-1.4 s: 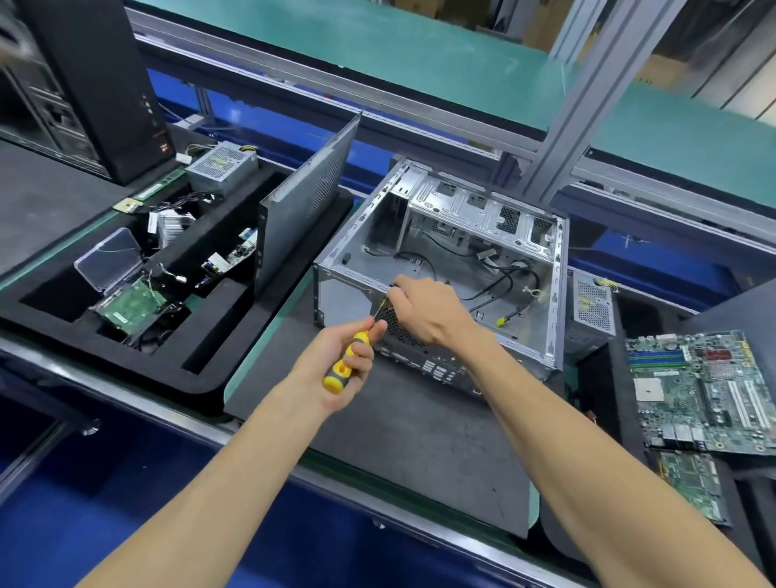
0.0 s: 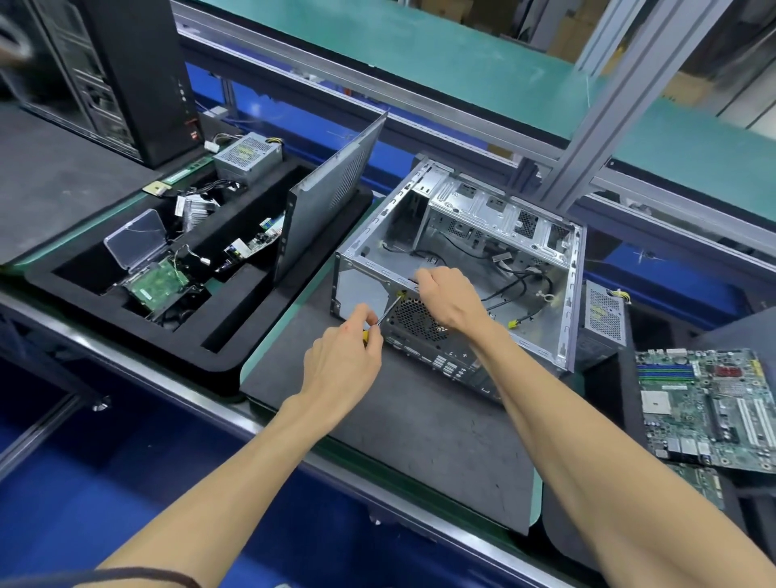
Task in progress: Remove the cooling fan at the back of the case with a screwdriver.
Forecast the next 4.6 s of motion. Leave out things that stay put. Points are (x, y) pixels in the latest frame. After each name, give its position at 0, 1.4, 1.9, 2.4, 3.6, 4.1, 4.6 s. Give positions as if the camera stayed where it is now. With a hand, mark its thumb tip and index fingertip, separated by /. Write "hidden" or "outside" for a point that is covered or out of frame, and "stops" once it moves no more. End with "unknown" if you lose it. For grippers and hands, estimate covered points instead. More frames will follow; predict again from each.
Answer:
left hand: (372, 323)/(374, 324) (382, 345)/(370, 334) (381, 339)/(373, 337) (383, 318)/(363, 336) (375, 330)/(382, 353) (371, 321)/(348, 340) (380, 339)/(356, 341)

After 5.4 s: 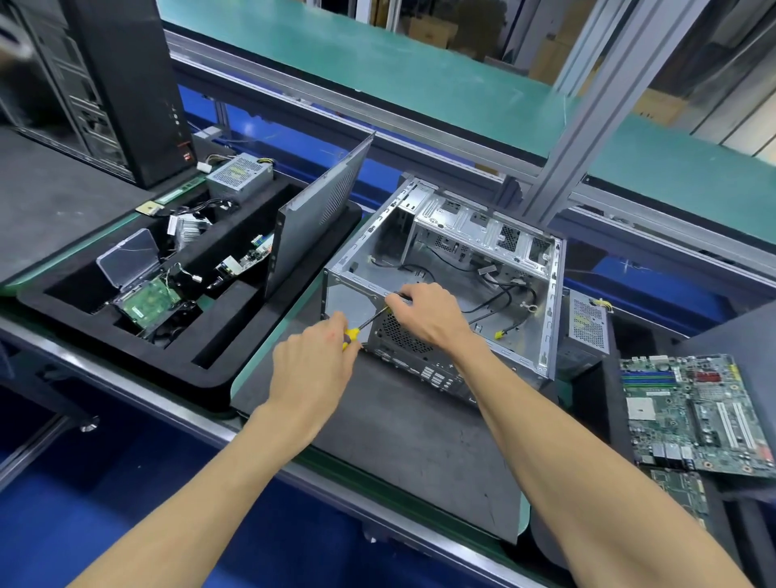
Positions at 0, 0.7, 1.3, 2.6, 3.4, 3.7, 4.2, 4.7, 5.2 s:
left hand: (357, 332)/(337, 336) (358, 334)/(332, 335) (355, 337)/(341, 334) (365, 345)/(332, 342) (346, 341)/(346, 366) (355, 348)/(338, 342) (355, 343)/(337, 340) (353, 336)/(349, 365) (352, 339)/(337, 335)

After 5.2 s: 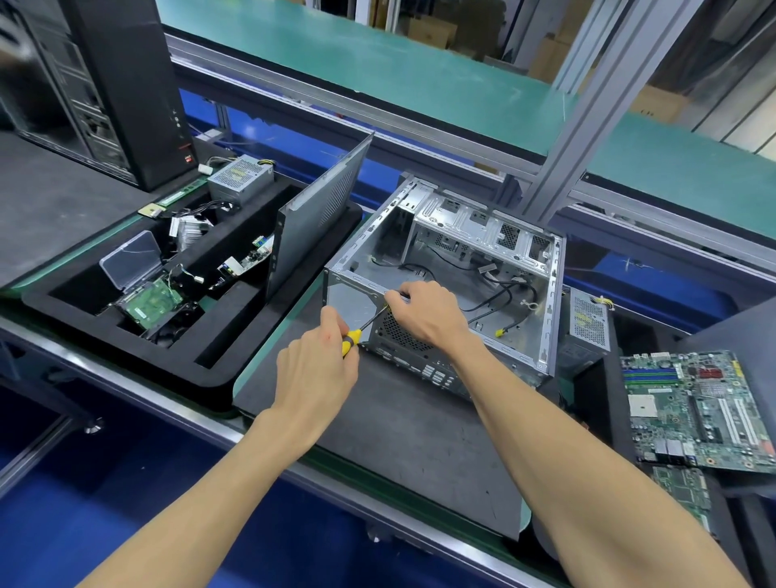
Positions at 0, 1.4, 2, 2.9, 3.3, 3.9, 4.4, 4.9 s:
yellow and black screwdriver: (349, 342) (351, 347) (356, 348) (363, 354) (355, 348) stops
left hand: (352, 337)/(338, 333) (352, 331)/(359, 357) (355, 331)/(358, 356) (364, 338)/(371, 358) (370, 344)/(353, 349) (363, 350)/(346, 348) (369, 336)/(343, 338) (361, 335)/(354, 353)

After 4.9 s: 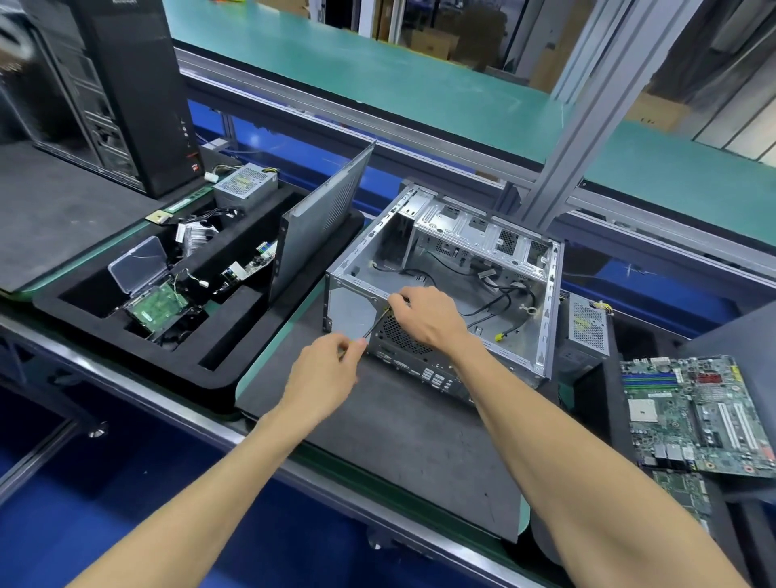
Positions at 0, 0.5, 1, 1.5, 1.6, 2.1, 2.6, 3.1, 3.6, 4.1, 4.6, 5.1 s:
yellow and black screwdriver: (354, 348) (358, 350) (354, 358) (354, 345) (355, 350) (360, 356) (354, 356) (354, 358) (358, 353) (352, 358) (334, 364) (321, 371)
left hand: (361, 337)/(354, 355) (365, 335)/(365, 348) (372, 342)/(361, 353) (357, 334)/(346, 354) (373, 346)/(346, 347) (364, 338)/(369, 360) (353, 337)/(367, 363) (358, 337)/(370, 362) (359, 336)/(364, 359) (363, 341)/(370, 357) (345, 348)/(351, 363) (333, 353)/(339, 368)
right hand: (399, 297)/(413, 316) (397, 296)/(412, 317) (397, 296)/(413, 317) (398, 296)/(412, 318) (397, 297)/(411, 318) (399, 298)/(414, 313) (400, 297)/(414, 314) (398, 295)/(414, 313) (418, 278)/(406, 296) (395, 316)/(378, 315) (382, 305)/(381, 309) (381, 304)/(374, 307)

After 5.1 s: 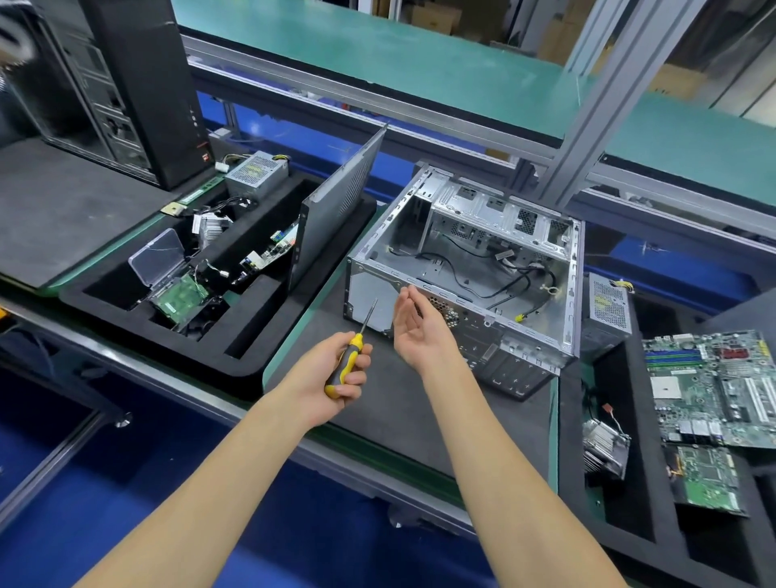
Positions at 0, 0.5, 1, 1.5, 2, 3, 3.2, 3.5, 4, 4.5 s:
yellow and black screwdriver: (349, 355) (385, 375) (437, 417) (424, 405) (411, 360) (416, 388) (420, 380) stops
small screw: (404, 289) (443, 369) (472, 434) stops
left hand: (360, 337)/(367, 352) (393, 359)/(402, 379) (449, 399)/(455, 423) (431, 385)/(440, 407) (422, 355)/(417, 369) (428, 377)/(436, 383) (429, 375)/(428, 391) (431, 374)/(423, 394) (434, 376)/(423, 381) (430, 387)/(416, 395)
right hand: (405, 287)/(398, 291) (444, 368)/(445, 372) (472, 436)/(473, 427) (486, 414)/(485, 419) (460, 269)/(452, 277) (428, 288)/(468, 303) (427, 288)/(467, 305) (426, 287)/(466, 306) (424, 286)/(462, 312) (422, 287)/(460, 308)

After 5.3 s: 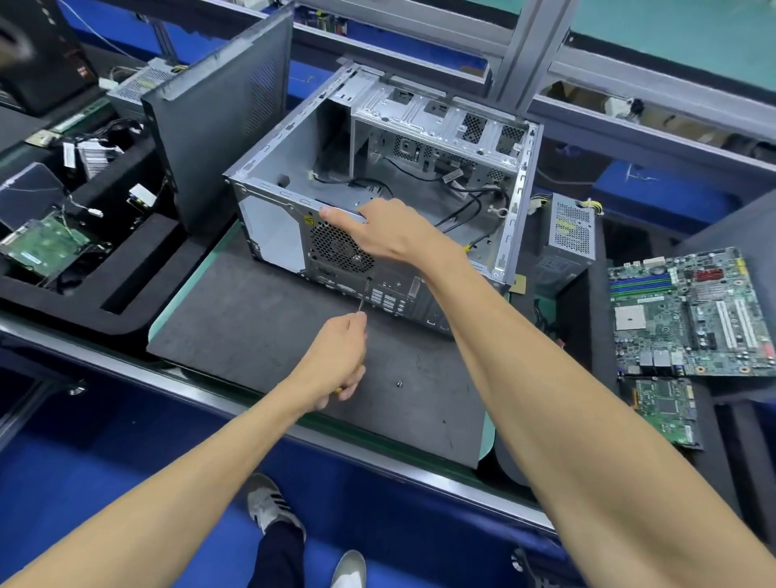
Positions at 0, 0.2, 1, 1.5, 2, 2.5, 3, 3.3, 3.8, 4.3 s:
yellow and black screwdriver: (353, 336) (350, 330) (337, 324) (338, 331) (335, 340) (330, 319) (332, 326) (328, 324) (330, 334) (332, 335)
left hand: (360, 318)/(356, 342) (358, 323)/(351, 331) (344, 313)/(332, 318) (357, 322)/(342, 325) (353, 313)/(355, 322) (335, 312)/(336, 308) (342, 331)/(333, 316) (337, 315)/(335, 318) (344, 328)/(336, 324) (348, 339)/(335, 332)

